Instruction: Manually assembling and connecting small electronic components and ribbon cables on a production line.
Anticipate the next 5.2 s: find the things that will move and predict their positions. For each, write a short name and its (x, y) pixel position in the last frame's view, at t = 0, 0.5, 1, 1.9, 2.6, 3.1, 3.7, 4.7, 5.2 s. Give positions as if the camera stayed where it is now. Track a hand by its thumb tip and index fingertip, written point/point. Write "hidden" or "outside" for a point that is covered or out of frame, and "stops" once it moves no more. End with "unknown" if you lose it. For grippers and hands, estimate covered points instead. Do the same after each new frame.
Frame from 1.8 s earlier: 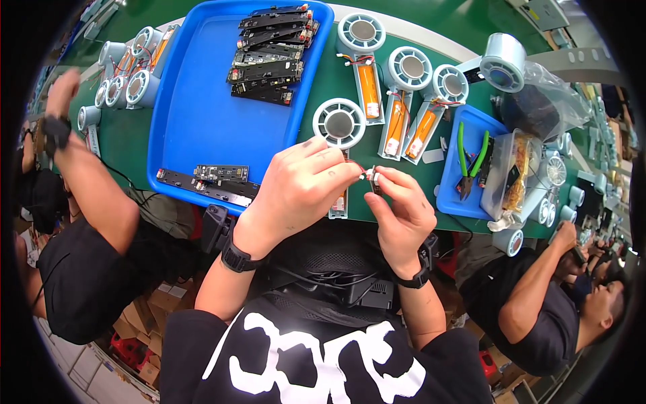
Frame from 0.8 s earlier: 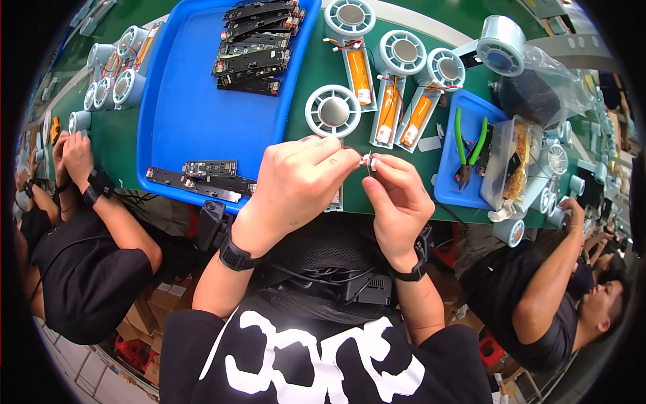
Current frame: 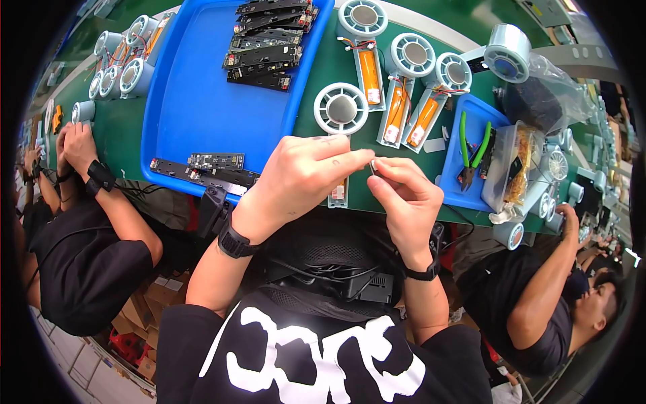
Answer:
light blue handheld fan with orange battery: (340, 131) (341, 132) (343, 133) (345, 133) (344, 132) (349, 131) (352, 126) (354, 127) (345, 126)
black circuit board: (374, 168) (368, 168) (375, 170) (365, 171) (352, 156) (362, 162) (361, 149) (351, 145) (346, 143)
left hand: (349, 166)/(358, 155) (349, 164)/(358, 147) (341, 166)/(340, 146) (326, 162)/(333, 140) (323, 156)/(343, 138) (317, 165)/(336, 137) (330, 167)/(340, 137) (323, 201)/(332, 157) (306, 217)/(316, 189)
right hand: (369, 182)/(373, 161) (372, 175)/(375, 155) (370, 175)/(371, 152) (355, 165)/(360, 147) (355, 168)/(353, 156) (354, 159)/(362, 145) (357, 149)/(367, 137) (345, 148)/(352, 145) (336, 147)/(356, 125)

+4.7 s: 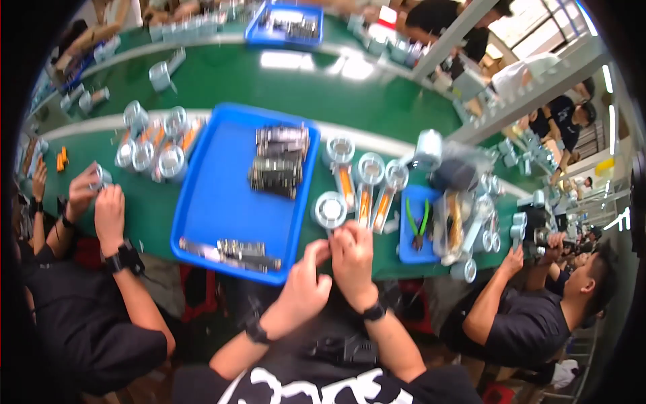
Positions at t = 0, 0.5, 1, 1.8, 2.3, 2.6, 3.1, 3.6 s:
light blue handheld fan with orange battery: (332, 224) (325, 224) (330, 196) (313, 69) (320, 76) (326, 70) (446, 125) (446, 125)
black circuit board: (336, 235) (333, 235) (340, 211) hidden hidden hidden (450, 134) (450, 134)
left hand: (320, 276)/(325, 244) (311, 288)/(317, 265) (226, 284)/(232, 268) (172, 264)/(176, 261) (242, 261)/(248, 245) (213, 232)/(209, 214) (210, 326)/(211, 340) (233, 148)/(213, 177)
right hand: (332, 237)/(336, 234) (324, 238)/(337, 221) (325, 213)/(335, 190) (309, 82)/(322, 69) (314, 91)/(333, 74) (317, 71)/(339, 57) (268, 71)/(295, 77) (390, 262)/(413, 276)

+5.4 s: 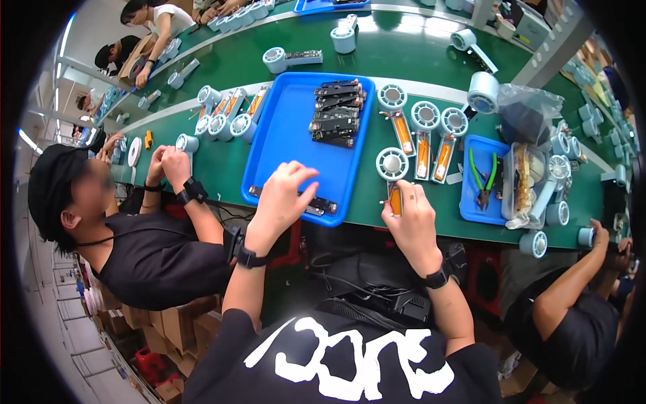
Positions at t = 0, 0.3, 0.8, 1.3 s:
black circuit board: (321, 204) (301, 205) (334, 215) (364, 211)
left hand: (323, 186)/(321, 170) (305, 207)/(303, 195) (329, 227)/(331, 210) (378, 217)/(383, 201)
right hand: (390, 202)/(399, 180) (395, 208)/(406, 184) (388, 210)/(393, 193) (407, 178)/(404, 176)

